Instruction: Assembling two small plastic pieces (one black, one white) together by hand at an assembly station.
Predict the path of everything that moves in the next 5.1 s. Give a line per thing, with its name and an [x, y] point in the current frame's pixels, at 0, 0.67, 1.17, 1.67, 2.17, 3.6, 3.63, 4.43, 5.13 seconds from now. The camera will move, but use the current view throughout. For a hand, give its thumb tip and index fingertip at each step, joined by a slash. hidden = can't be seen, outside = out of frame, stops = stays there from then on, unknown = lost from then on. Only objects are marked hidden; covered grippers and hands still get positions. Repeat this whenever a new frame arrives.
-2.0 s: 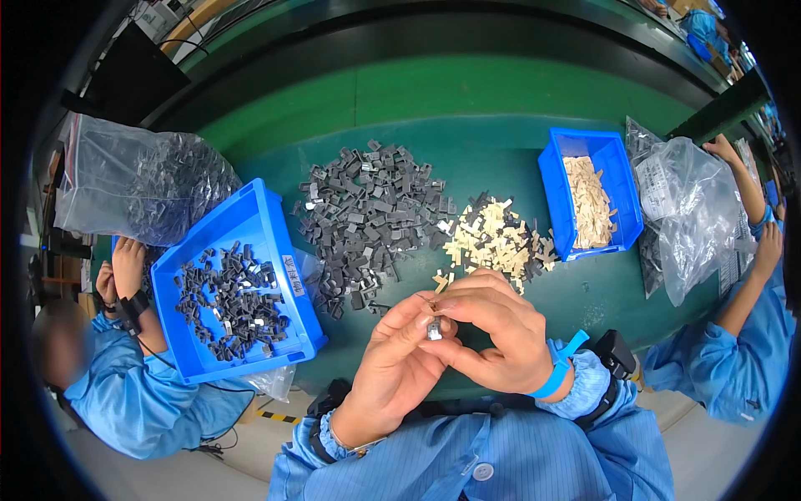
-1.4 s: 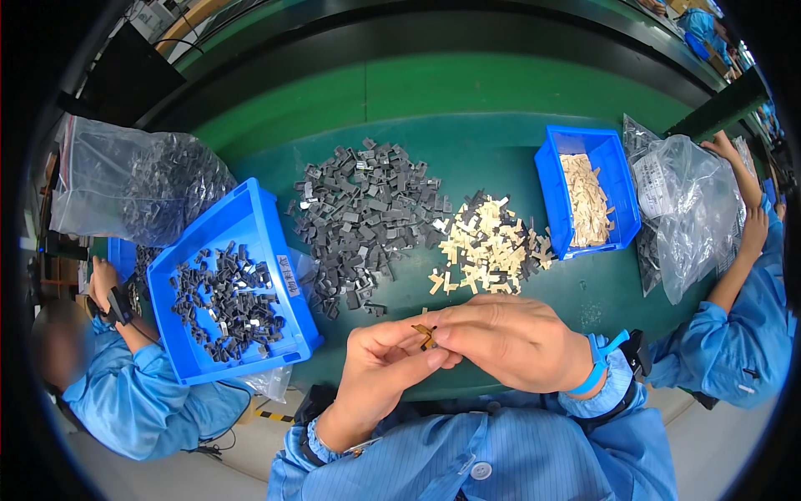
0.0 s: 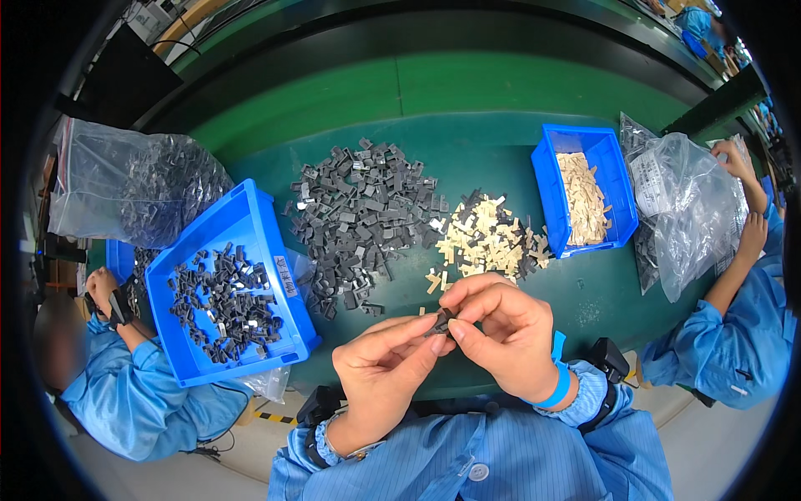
left hand: [436, 344]/[433, 315] [438, 348]/[435, 319] [440, 347]/[437, 319] [435, 353]/[433, 330] [429, 338]/[431, 317] [208, 325]/[194, 304] [205, 322]/[190, 301] [442, 321]/[448, 308] [446, 330]/[453, 323]
right hand: [451, 330]/[458, 321] [449, 334]/[461, 325] [451, 333]/[463, 324] [452, 334]/[460, 318] [451, 326]/[456, 325] [464, 285]/[459, 274] [459, 285]/[453, 273] [453, 312]/[459, 301] [462, 306]/[460, 302]

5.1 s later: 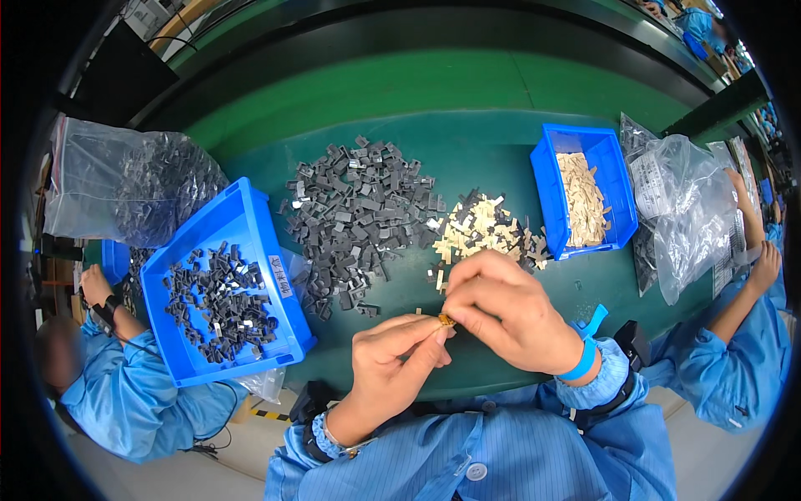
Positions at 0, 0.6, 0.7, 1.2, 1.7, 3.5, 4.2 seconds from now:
black adhesive film piece with cream backing: [446, 319] [440, 315] [439, 319] [437, 322] [434, 326] [368, 315] [401, 317]
left hand: [442, 332]/[450, 325] [432, 324]/[446, 323] [437, 327]/[444, 318] [431, 328]/[430, 310] [431, 330]/[427, 314] [363, 323]/[364, 311] [396, 325]/[393, 311]
right hand: [459, 309]/[457, 304] [454, 322]/[449, 315] [455, 325]/[452, 318] [447, 325]/[436, 323] [445, 329]/[432, 322] [433, 331]/[428, 320] [611, 220]/[616, 196]

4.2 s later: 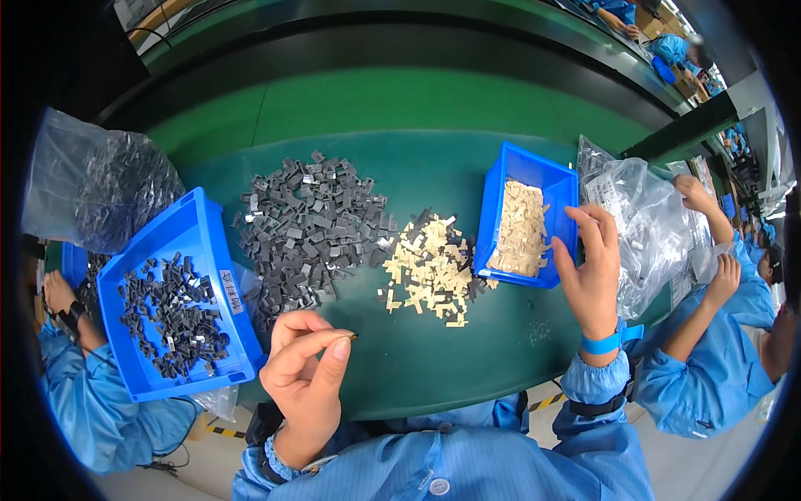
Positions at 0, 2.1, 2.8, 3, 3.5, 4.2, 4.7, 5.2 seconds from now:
black adhesive film piece with cream backing: [352, 336] [411, 320] [427, 320] [425, 320] [415, 324] [414, 328] [412, 340] [415, 356]
black plastic housing: hidden hidden [401, 330] [410, 335] [407, 336] [407, 341] [405, 353] [407, 358]
left hand: [347, 344]/[343, 330] [321, 329]/[312, 324] [390, 338]/[402, 316] [398, 344]/[405, 316] [404, 354]/[405, 321] [405, 358]/[406, 327] [403, 366]/[403, 337] [403, 368]/[409, 334]
right hand: [566, 240]/[572, 218] [419, 323]/[422, 316] [432, 335]/[435, 326] [429, 334]/[432, 324] [422, 338]/[427, 330] [417, 340]/[425, 334] [414, 348]/[425, 332] [422, 351]/[424, 355]

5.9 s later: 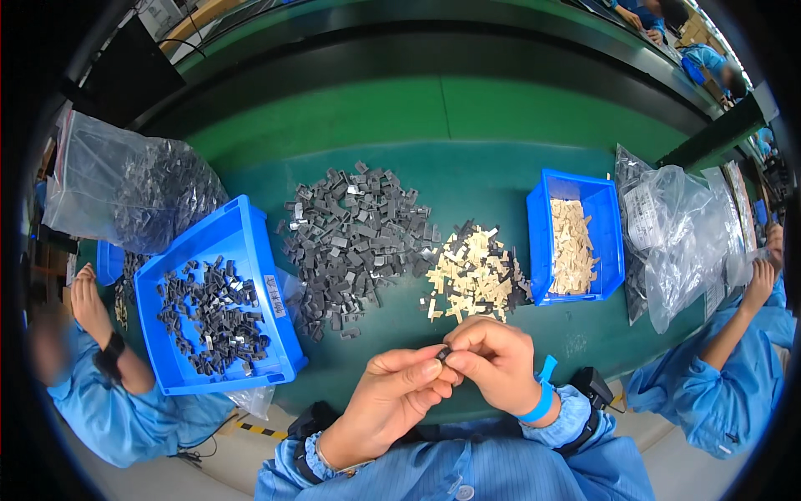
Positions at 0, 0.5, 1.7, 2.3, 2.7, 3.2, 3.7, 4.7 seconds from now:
black adhesive film piece with cream backing: [444, 353] [208, 352] hidden hidden hidden hidden hidden hidden
black plastic housing: [443, 356] [207, 352] hidden hidden hidden hidden hidden hidden
black adhesive film piece with cream backing: hidden hidden [431, 334] [437, 347] [436, 341] [430, 353] stops
left hand: [423, 363]/[443, 348] [213, 360]/[197, 334] [424, 345]/[435, 329] [430, 355]/[433, 344] [429, 355]/[437, 343] [426, 366]/[431, 358] [414, 355]/[424, 351] [420, 362]/[421, 343]
right hand: [448, 357]/[453, 354] [454, 325]/[452, 311] [441, 342]/[449, 328] [444, 353]/[446, 345] [449, 348]/[447, 338] [443, 362]/[440, 350] [444, 352]/[436, 346] [437, 356]/[424, 350]

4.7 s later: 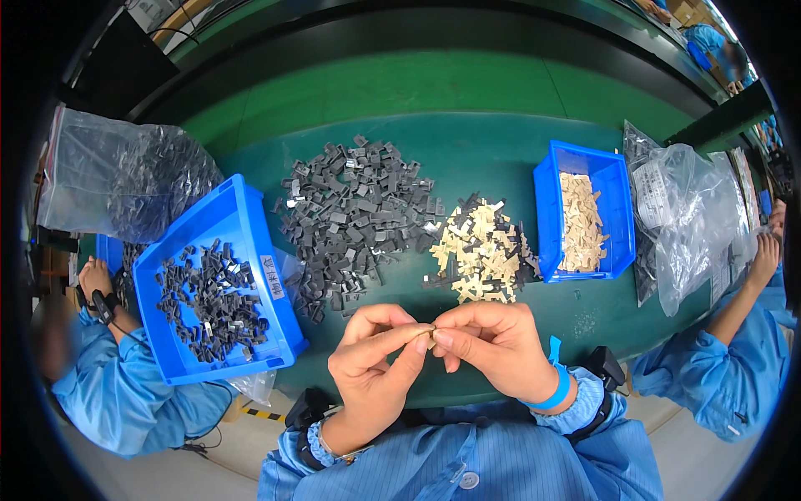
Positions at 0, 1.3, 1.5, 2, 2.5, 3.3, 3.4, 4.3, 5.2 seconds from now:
black adhesive film piece with cream backing: [432, 333] [425, 347] [440, 362] [446, 370] [454, 303] [444, 340] [454, 334] [450, 332] [446, 334]
left hand: [426, 343]/[426, 324] [413, 355]/[414, 347] [426, 378]/[440, 378] [426, 380]/[436, 374] [385, 288]/[371, 277] [419, 358]/[436, 338] [427, 362]/[444, 338] [431, 360]/[427, 331] [433, 361]/[431, 336]
right hand: [443, 337]/[430, 331] [605, 243]/[609, 237] [494, 332]/[490, 327] [456, 364]/[459, 356] [465, 302]/[468, 297] [446, 371]/[450, 335] [447, 367]/[456, 332] [455, 347]/[457, 339] [445, 345]/[461, 330]

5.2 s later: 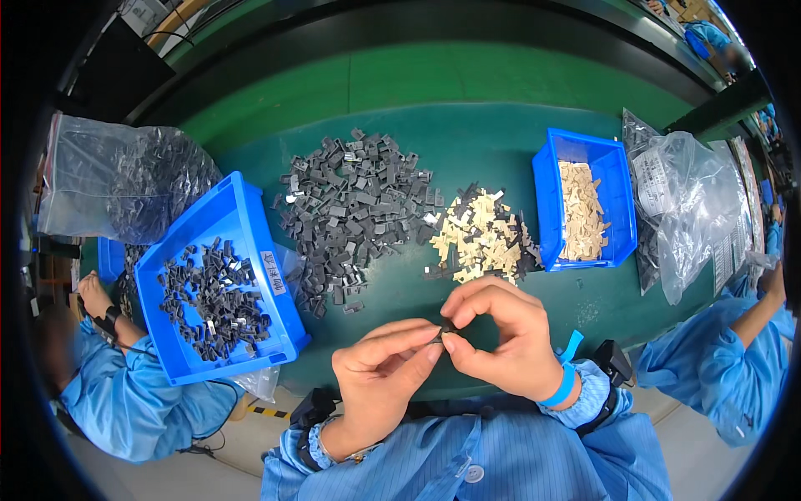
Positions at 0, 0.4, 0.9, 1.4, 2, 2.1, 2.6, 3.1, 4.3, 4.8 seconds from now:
black adhesive film piece with cream backing: [448, 326] [447, 347] [443, 345] [421, 368] hidden hidden hidden hidden hidden hidden
black plastic housing: [441, 337] [443, 355] [440, 346] [420, 369] hidden hidden hidden hidden hidden hidden
black adhesive film piece with cream backing: hidden hidden hidden hidden hidden hidden [457, 321] [470, 305] [448, 346] [441, 337]
left hand: [436, 354]/[434, 328] [434, 370]/[435, 335] [436, 356]/[437, 323] [388, 382]/[391, 353] [291, 344]/[287, 322] [391, 341]/[397, 311] [431, 310]/[464, 332] [436, 310]/[431, 267] [445, 355]/[450, 342] [436, 352]/[442, 342]
right hand: [448, 337]/[464, 322] [462, 344]/[463, 346] [450, 331]/[450, 339] [445, 344]/[458, 327] [462, 276]/[457, 260] [463, 277]/[454, 266] [466, 326]/[467, 314] [476, 322]/[482, 308] [459, 349]/[459, 340] [482, 304]/[478, 303]

